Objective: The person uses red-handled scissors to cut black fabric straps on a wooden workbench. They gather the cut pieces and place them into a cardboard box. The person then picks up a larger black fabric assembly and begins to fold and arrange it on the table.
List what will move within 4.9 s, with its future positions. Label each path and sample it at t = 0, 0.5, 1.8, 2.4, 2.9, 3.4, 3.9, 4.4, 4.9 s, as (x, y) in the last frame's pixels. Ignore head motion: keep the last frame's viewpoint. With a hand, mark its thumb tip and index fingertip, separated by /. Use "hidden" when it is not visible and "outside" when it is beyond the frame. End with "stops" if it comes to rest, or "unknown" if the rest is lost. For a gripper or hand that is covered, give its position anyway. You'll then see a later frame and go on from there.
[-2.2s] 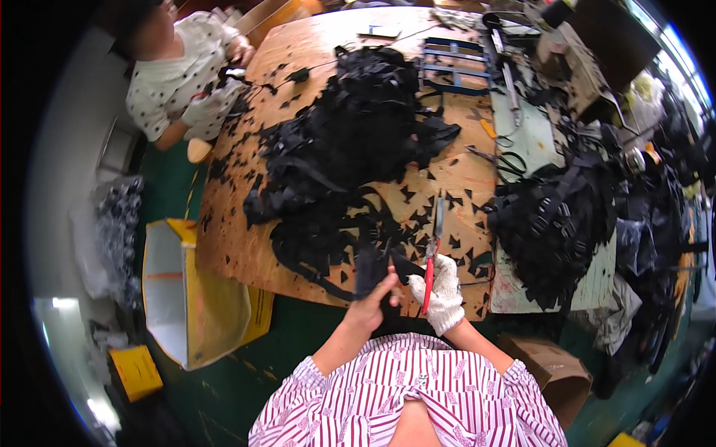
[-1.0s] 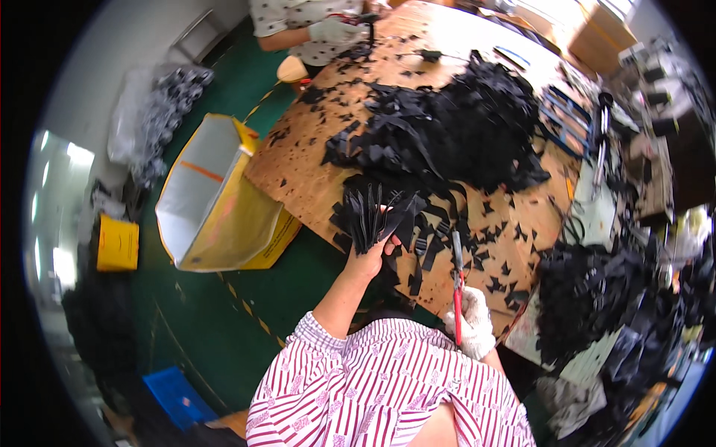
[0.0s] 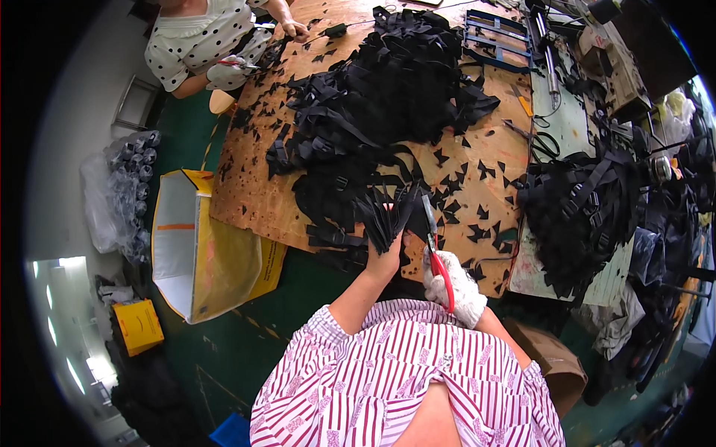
red-handled scissors: (434, 251) (439, 248) (464, 239) (460, 236) (468, 241) (479, 234) (463, 198) (426, 184) (477, 185)
bundle of black straps: (387, 215) (394, 218) (385, 236) (221, 256) (336, 132) (354, 143) (362, 192) (385, 221) (361, 227)
left hand: (404, 217)/(403, 214) (408, 218)/(407, 213) (383, 240)/(380, 218) (215, 233)/(208, 226) (337, 141)/(331, 132) (355, 150)/(350, 141) (351, 186)/(357, 177) (383, 211)/(394, 213) (378, 231)/(381, 226)
right hand: (430, 275)/(429, 264) (440, 263)/(429, 262) (466, 250)/(452, 249) (461, 247)/(448, 249) (468, 253)/(458, 255) (465, 253)/(467, 251) (440, 229)/(457, 209) (418, 218)/(426, 191) (448, 202)/(466, 188)

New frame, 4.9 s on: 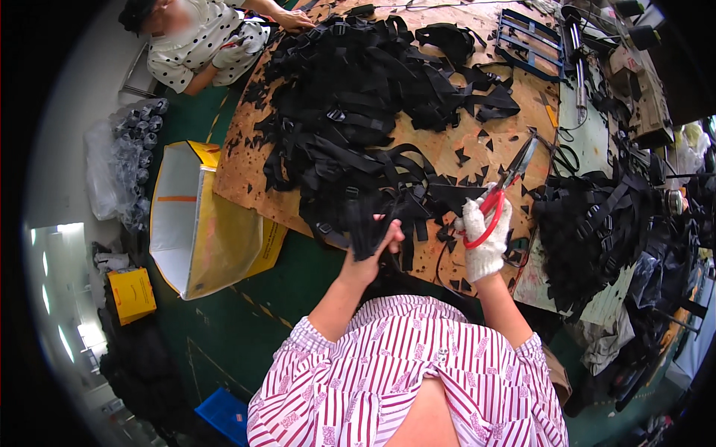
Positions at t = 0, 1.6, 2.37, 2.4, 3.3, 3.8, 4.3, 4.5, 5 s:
red-handled scissors: (499, 192) (445, 257) (450, 255) (450, 255) (449, 259) (486, 253) (479, 254) (481, 255) (485, 256)
bundle of black straps: (375, 221) (400, 216) (414, 220) (414, 221) (411, 227) (392, 215) (410, 203) (416, 205) (421, 211)
left hand: (392, 227)/(396, 222) (408, 226)/(408, 209) (419, 228)/(423, 227) (417, 228)/(421, 226) (394, 238)/(403, 219) (398, 234)/(398, 222) (400, 216)/(393, 199) (404, 223)/(399, 200) (417, 223)/(416, 211)
right hand: (468, 206)/(487, 194) (439, 282)/(436, 266) (453, 264)/(441, 265) (454, 265)/(441, 266) (450, 275)/(441, 275) (485, 261)/(471, 262) (474, 263)/(467, 264) stops

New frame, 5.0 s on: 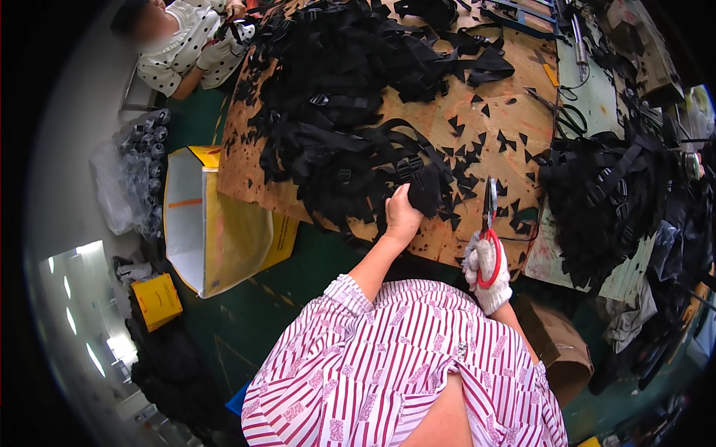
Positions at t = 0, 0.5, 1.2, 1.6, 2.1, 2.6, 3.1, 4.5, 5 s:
red-handled scissors: (489, 230) (455, 237) (452, 242) (458, 243) (455, 245) (456, 242) (459, 243) (500, 225) (477, 224)
bundle of black straps: (421, 188) (400, 195) (411, 204) (423, 210) (420, 211) (425, 211) (429, 212) (309, 199) (347, 62)
left hand: (418, 200)/(415, 188) (409, 210)/(411, 210) (415, 218)/(419, 219) (418, 205)/(430, 218) (426, 222)/(424, 218) (427, 223)/(427, 219) (424, 211)/(434, 216) (319, 193)/(336, 192) (351, 73)/(337, 66)
right hand: (481, 240)/(475, 242) (453, 264)/(456, 249) (447, 261)/(449, 255) (451, 260)/(450, 254) (449, 263)/(450, 257) (453, 257)/(448, 259) (457, 258)/(452, 257) (493, 236)/(484, 234) (462, 250)/(464, 240)

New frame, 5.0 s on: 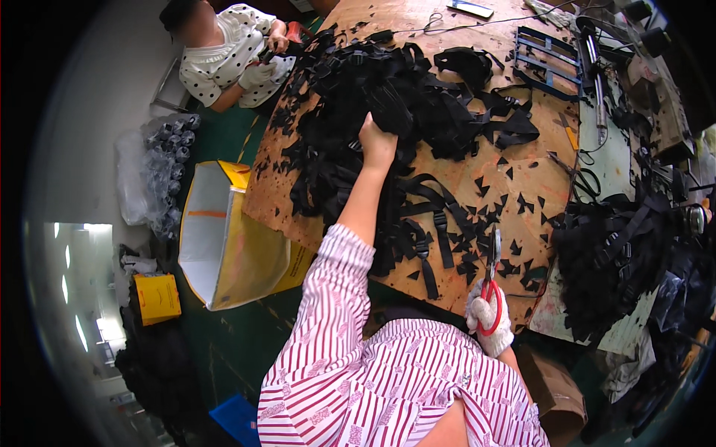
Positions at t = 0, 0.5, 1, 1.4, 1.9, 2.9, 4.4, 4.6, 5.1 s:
red-handled scissors: (491, 279) (505, 283) (481, 257) (480, 266) (486, 268) (482, 273) (507, 273) (507, 266) (533, 197)
bundle of black straps: (388, 112) (401, 110) (405, 174) (435, 207) (453, 224) (460, 237) (441, 247) (448, 256) (454, 225)
left hand: (390, 123)/(378, 114) (397, 120)/(383, 115) (411, 182)/(419, 174) (438, 210)/(437, 216) (451, 229)/(452, 226) (456, 234)/(465, 241) (437, 249)/(447, 246) (447, 264)/(454, 256) (457, 242)/(455, 236)
right hand: (475, 302)/(477, 293) (485, 305)/(489, 299) (466, 293)/(483, 272) (466, 298)/(479, 276) (470, 294)/(478, 275) (470, 293)/(472, 284) (489, 283)/(485, 284) (482, 282)/(490, 275) (522, 220)/(536, 213)

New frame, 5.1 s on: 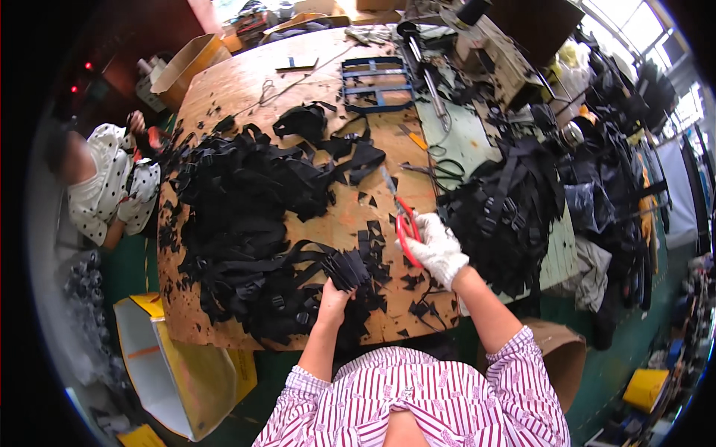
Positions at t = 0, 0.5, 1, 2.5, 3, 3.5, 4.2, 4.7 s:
red-handled scissors: (401, 212) (394, 89) stops
bundle of black straps: (346, 270) (340, 285) (337, 296) (348, 327) (461, 297) (505, 241) (479, 163) (481, 168)
left hand: (356, 284)/(351, 280) (354, 287)/(351, 281) (352, 285)/(348, 283) (374, 349)/(382, 327) (522, 324)/(518, 321) (558, 221)/(552, 223) (514, 159)/(503, 146) (501, 157)/(489, 145)
right hand: (400, 237)/(411, 223) (391, 98)/(399, 105) (386, 97)/(399, 90) (442, 333)/(441, 312) (506, 375)/(495, 323) (529, 339)/(502, 299) (530, 274)/(539, 252) (580, 272)/(580, 268)

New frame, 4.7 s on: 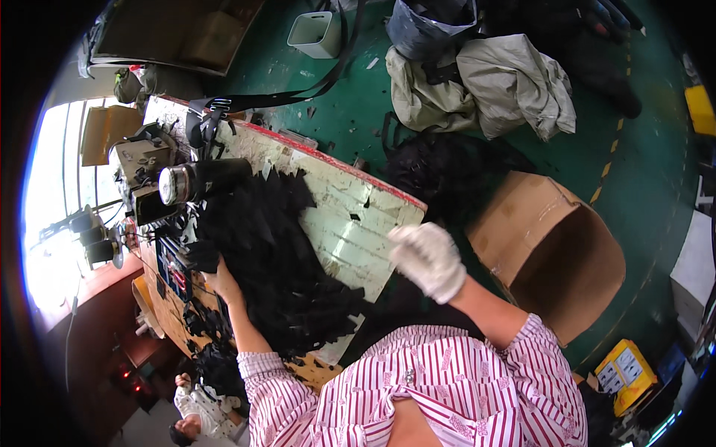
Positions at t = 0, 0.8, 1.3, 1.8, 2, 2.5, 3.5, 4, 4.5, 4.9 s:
bundle of black straps: (229, 266) (240, 285) hidden hidden hidden (237, 330) (266, 207) stops
left hand: (217, 252)/(208, 253) (205, 292)/(201, 300) (220, 287)/(217, 298) (246, 300)/(246, 305) (237, 306)/(245, 312) (204, 327)/(194, 327) (203, 241)/(193, 241) (381, 342)/(392, 321) (329, 334)/(342, 343) (348, 341)/(352, 321)
right hand: (395, 255)/(396, 241) (431, 165)/(437, 152) (434, 146)/(442, 131) (438, 135)/(448, 135) (444, 146)/(447, 145) (429, 167)/(433, 166) (480, 220)/(474, 215) (383, 358)/(381, 335) (399, 353)/(403, 333) (345, 369)/(344, 358)

